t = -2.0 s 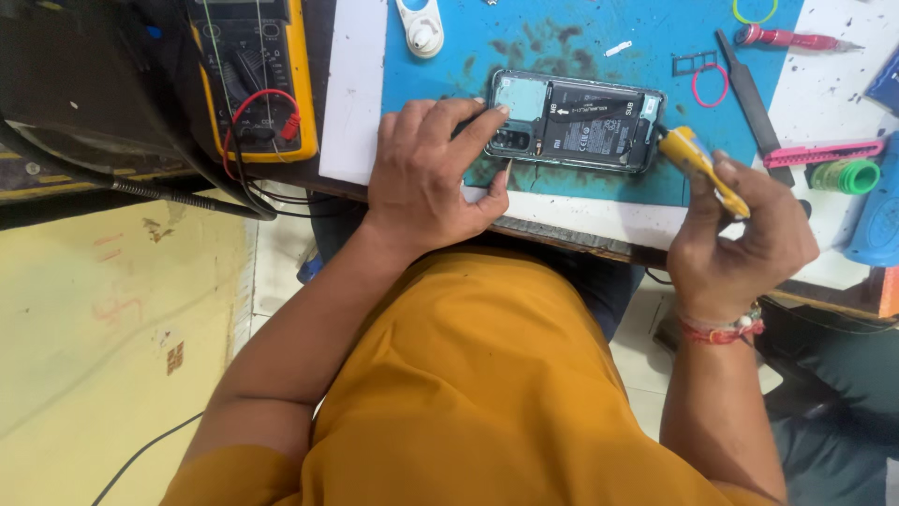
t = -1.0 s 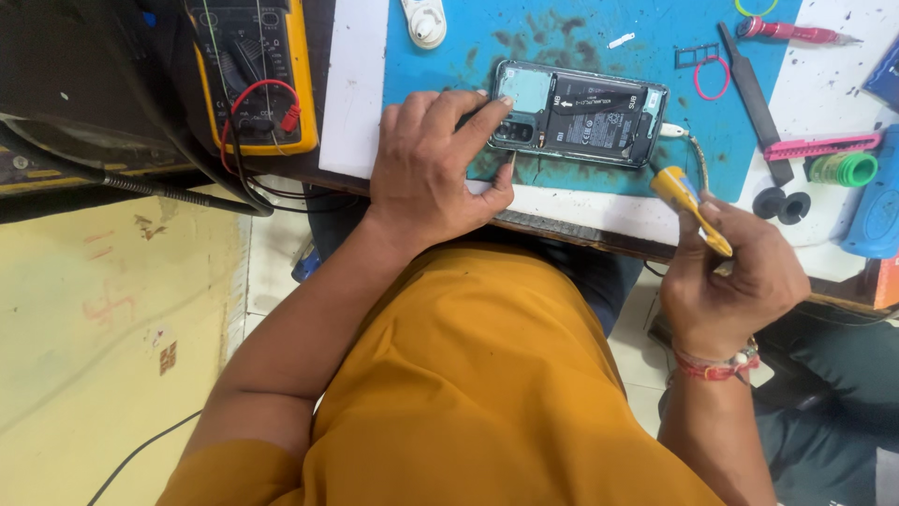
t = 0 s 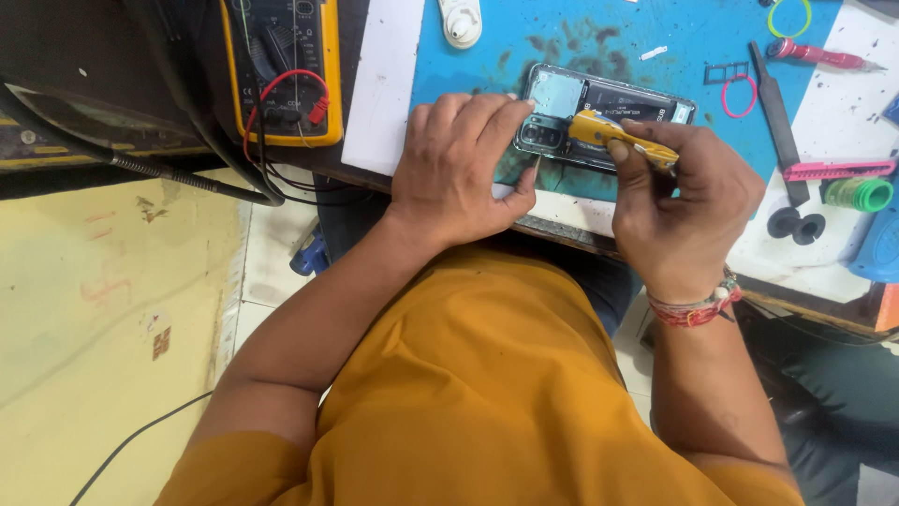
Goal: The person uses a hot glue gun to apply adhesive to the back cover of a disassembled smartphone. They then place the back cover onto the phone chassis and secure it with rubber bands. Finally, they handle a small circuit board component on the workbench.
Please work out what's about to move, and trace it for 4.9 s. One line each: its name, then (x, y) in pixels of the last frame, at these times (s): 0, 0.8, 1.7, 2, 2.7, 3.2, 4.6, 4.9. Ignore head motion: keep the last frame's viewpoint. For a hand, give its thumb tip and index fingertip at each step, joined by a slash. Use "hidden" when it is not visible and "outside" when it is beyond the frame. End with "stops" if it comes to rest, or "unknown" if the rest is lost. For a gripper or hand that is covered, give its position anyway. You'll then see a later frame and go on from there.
yellow glue tube: (618, 138) (586, 170) (577, 150) (584, 132) (637, 172) (398, 81) (377, 72) (377, 72)
smartphone chassis: (607, 112) (606, 117) (606, 116) (607, 110) (665, 126) stops
left hand: (526, 173)/(524, 104) (528, 172)/(526, 103) (529, 177)/(527, 102) (531, 173)/(523, 80) (530, 185)/(519, 112) (472, 101)/(457, 37) (529, 152)/(515, 117) (529, 143)/(522, 108)
right hand: (620, 136)/(633, 134) (588, 172)/(602, 169) (573, 147)/(593, 149) (578, 129)/(598, 127) (632, 178)/(660, 166) (576, 244)/(600, 213) outside outside

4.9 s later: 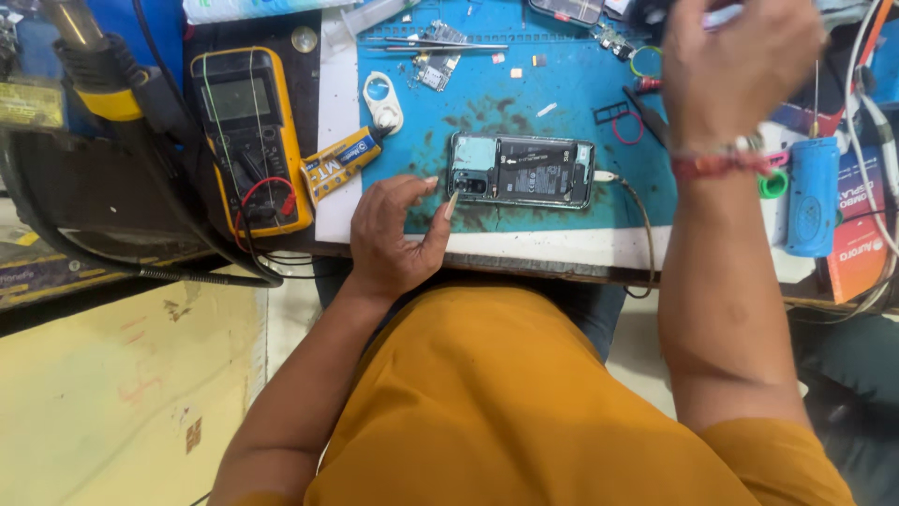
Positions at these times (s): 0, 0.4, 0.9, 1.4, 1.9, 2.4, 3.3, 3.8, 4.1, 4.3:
phone back cover: (653, 14) (546, 156) (502, 149) (435, 132) (395, 145) (391, 146) (384, 146) (404, 158) (415, 162) (434, 168)
blue rotary glue remover: (812, 197) (812, 197) (823, 176) (744, 246) (559, 277) (536, 288) (521, 294) (513, 290) (507, 284) (500, 270)
left hand: (449, 207)/(429, 185) (522, 157)/(561, 153) (419, 121)/(539, 114) (359, 126)/(473, 78) (317, 137)/(419, 76) (301, 149)/(420, 84) (290, 165)/(411, 83) (318, 188)/(457, 113) (335, 188)/(476, 127) (361, 195)/(497, 143)
right hand: outside/(728, 4) (695, 190)/(700, 189) (796, 192)/(847, 178) (713, 265)/(744, 243) (541, 283)/(574, 257) (521, 301)/(552, 270) (508, 312)/(528, 280) (499, 311)/(521, 278) (493, 305)/(516, 270) (484, 288)/(511, 252)

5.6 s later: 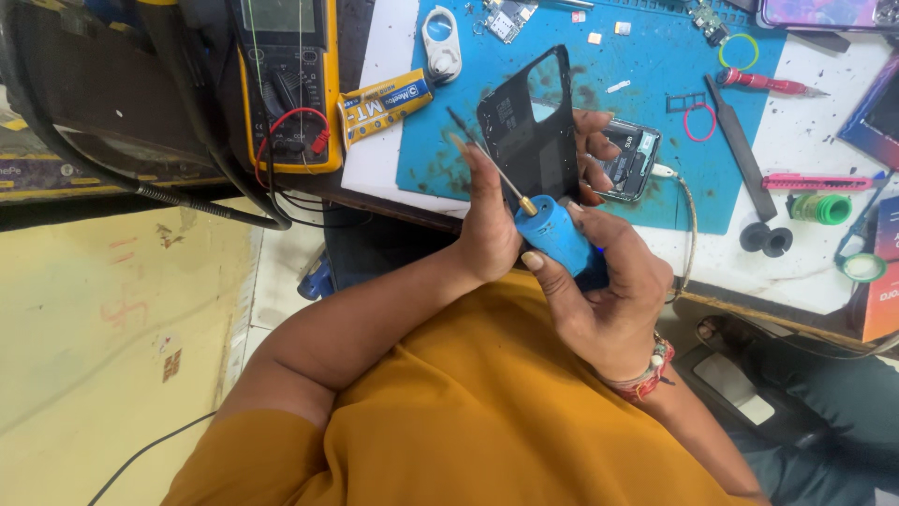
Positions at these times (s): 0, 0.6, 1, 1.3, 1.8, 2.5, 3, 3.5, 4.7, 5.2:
phone back cover: (530, 134) (575, 199) (532, 109) (508, 117) (440, 90) (445, 90) (470, 105) (480, 120) (516, 140) (530, 159)
blue rotary glue remover: (556, 238) (734, 185) (619, 233) (619, 265) (564, 275) (559, 277) (551, 272) (545, 273) (542, 247) (584, 225)
left hand: (456, 148)/(598, 127) (433, 130)/(569, 198) (515, 133)/(564, 81) (473, 94)/(532, 58) (353, 67)/(454, 39) (308, 61)/(452, 30) (333, 81)/(497, 46) (352, 100)/(527, 75) (412, 132)/(555, 121) (437, 153)/(568, 131)
right hand: (532, 253)/(577, 219) (664, 190)/(698, 153) (599, 223)/(609, 189) (607, 268)/(642, 222) (555, 283)/(589, 254) (545, 289)/(575, 261) (537, 285)/(568, 257) (530, 287)/(566, 253) (524, 257)/(567, 227) (553, 237)/(600, 207)

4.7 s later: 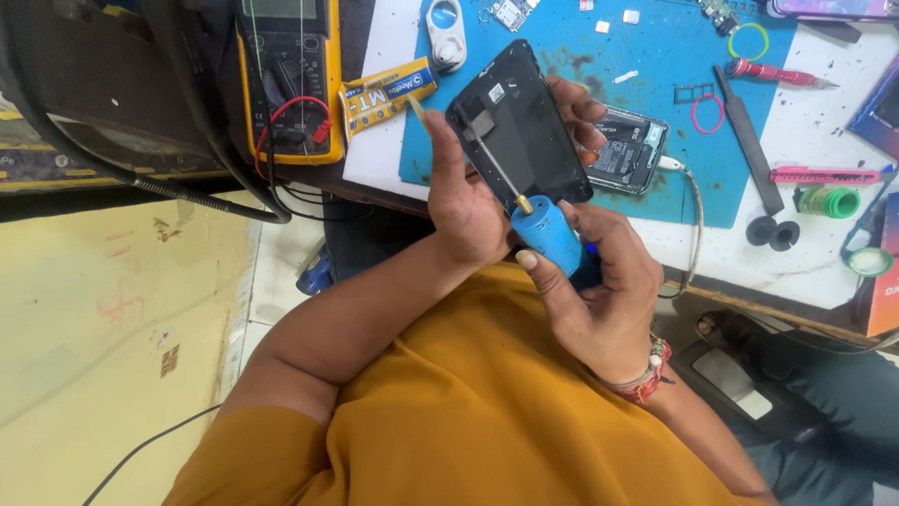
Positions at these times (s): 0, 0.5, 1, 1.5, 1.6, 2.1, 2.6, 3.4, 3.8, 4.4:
phone back cover: (520, 129) (536, 148) (424, 97) (579, 175) (581, 180) (585, 138) (584, 136) (581, 126) (575, 125) (581, 133)
blue rotary glue remover: (551, 236) (595, 213) (847, 168) outside outside hidden hidden hidden hidden hidden
left hand: (413, 121)/(560, 110) (439, 142)/(572, 121) (269, 106)/(453, 44) (570, 229)/(625, 81) (573, 231)/(645, 99) (537, 186)/(569, 47) (530, 180)/(555, 53) (516, 166)/(532, 82) (515, 167)/(528, 77) (572, 198)/(560, 77)
right hand: (526, 250)/(570, 219) (556, 229)/(604, 199) (795, 185)/(844, 168) (625, 256)/(643, 166) (602, 235)/(614, 154) (624, 195)/(633, 126) (617, 199)/(630, 132) (547, 162)/(537, 125) (539, 167)/(553, 98) (694, 104)/(704, 77)

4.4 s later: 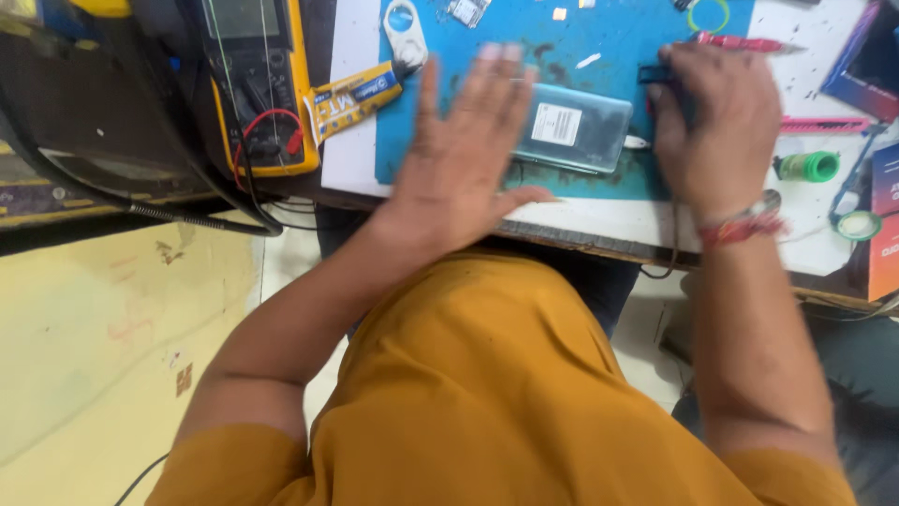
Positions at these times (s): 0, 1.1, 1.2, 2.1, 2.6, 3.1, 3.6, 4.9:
black SIM tray: (655, 74) (469, 162) (468, 157) (495, 172) (495, 187) (494, 188) (492, 190) (435, 169)
left hand: (545, 197)/(522, 82) (458, 130)/(483, 93) (454, 133)/(476, 92) (471, 155)/(478, 101) (483, 166)/(488, 110) (486, 169)/(497, 114) (486, 171)/(496, 116) (460, 182)/(470, 133)
right hand: (657, 97)/(662, 70) (560, 42)/(564, 27) (557, 43)/(565, 35) (548, 176)/(543, 161) (549, 175)/(537, 165) (525, 189)/(520, 176) (520, 193)/(518, 177) unknown

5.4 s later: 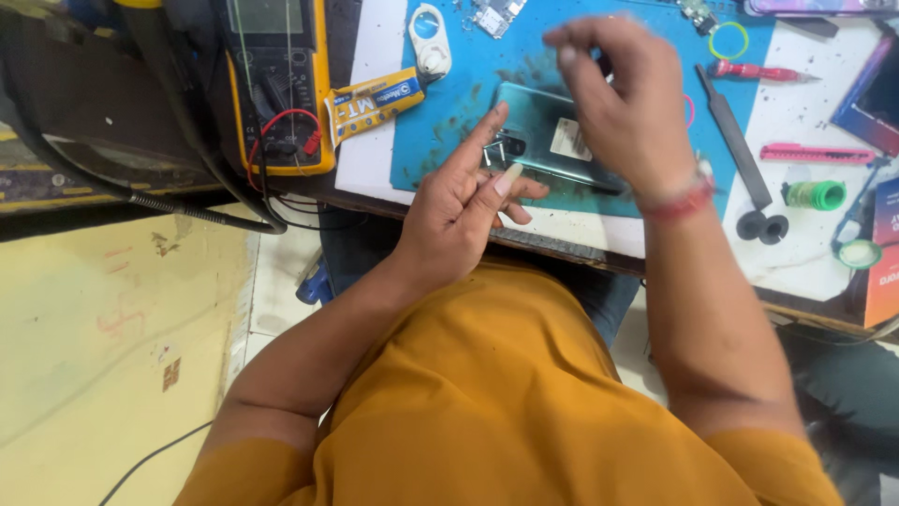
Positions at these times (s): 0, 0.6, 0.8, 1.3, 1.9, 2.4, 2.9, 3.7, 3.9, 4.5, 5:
black SIM tray: (494, 155) (523, 174) (523, 176) (523, 176) (536, 179) (541, 165) (521, 163) (554, 178) (553, 191) (548, 195) (543, 201)
red and white SIM card: hidden (525, 179) hidden hidden hidden hidden hidden hidden hidden (545, 206) (544, 210)
gold and grey SIM card: (622, 22) (622, 22) (622, 22) (622, 22) (622, 22) (622, 22) (602, 76) (571, 161) hidden hidden hidden
left hand: (509, 177)/(504, 106) (523, 198)/(535, 110) (519, 202)/(534, 115) (518, 202)/(533, 117) (526, 211)/(550, 136) (531, 182)/(555, 151) (508, 182)/(534, 157) (530, 204)/(558, 161) (535, 209)/(565, 161) (532, 199)/(549, 181) (536, 200)/(516, 213)
right hand: (565, 57)/(565, 50) (538, 186)/(537, 174) (534, 190)/(534, 178) (530, 190)/(531, 177) (540, 193)/(540, 189) (556, 177)/(545, 180) (616, 24)/(628, 15) (580, 184)/(584, 158) (575, 196)/(574, 173) (568, 193)/(582, 171) (561, 197)/(576, 175)

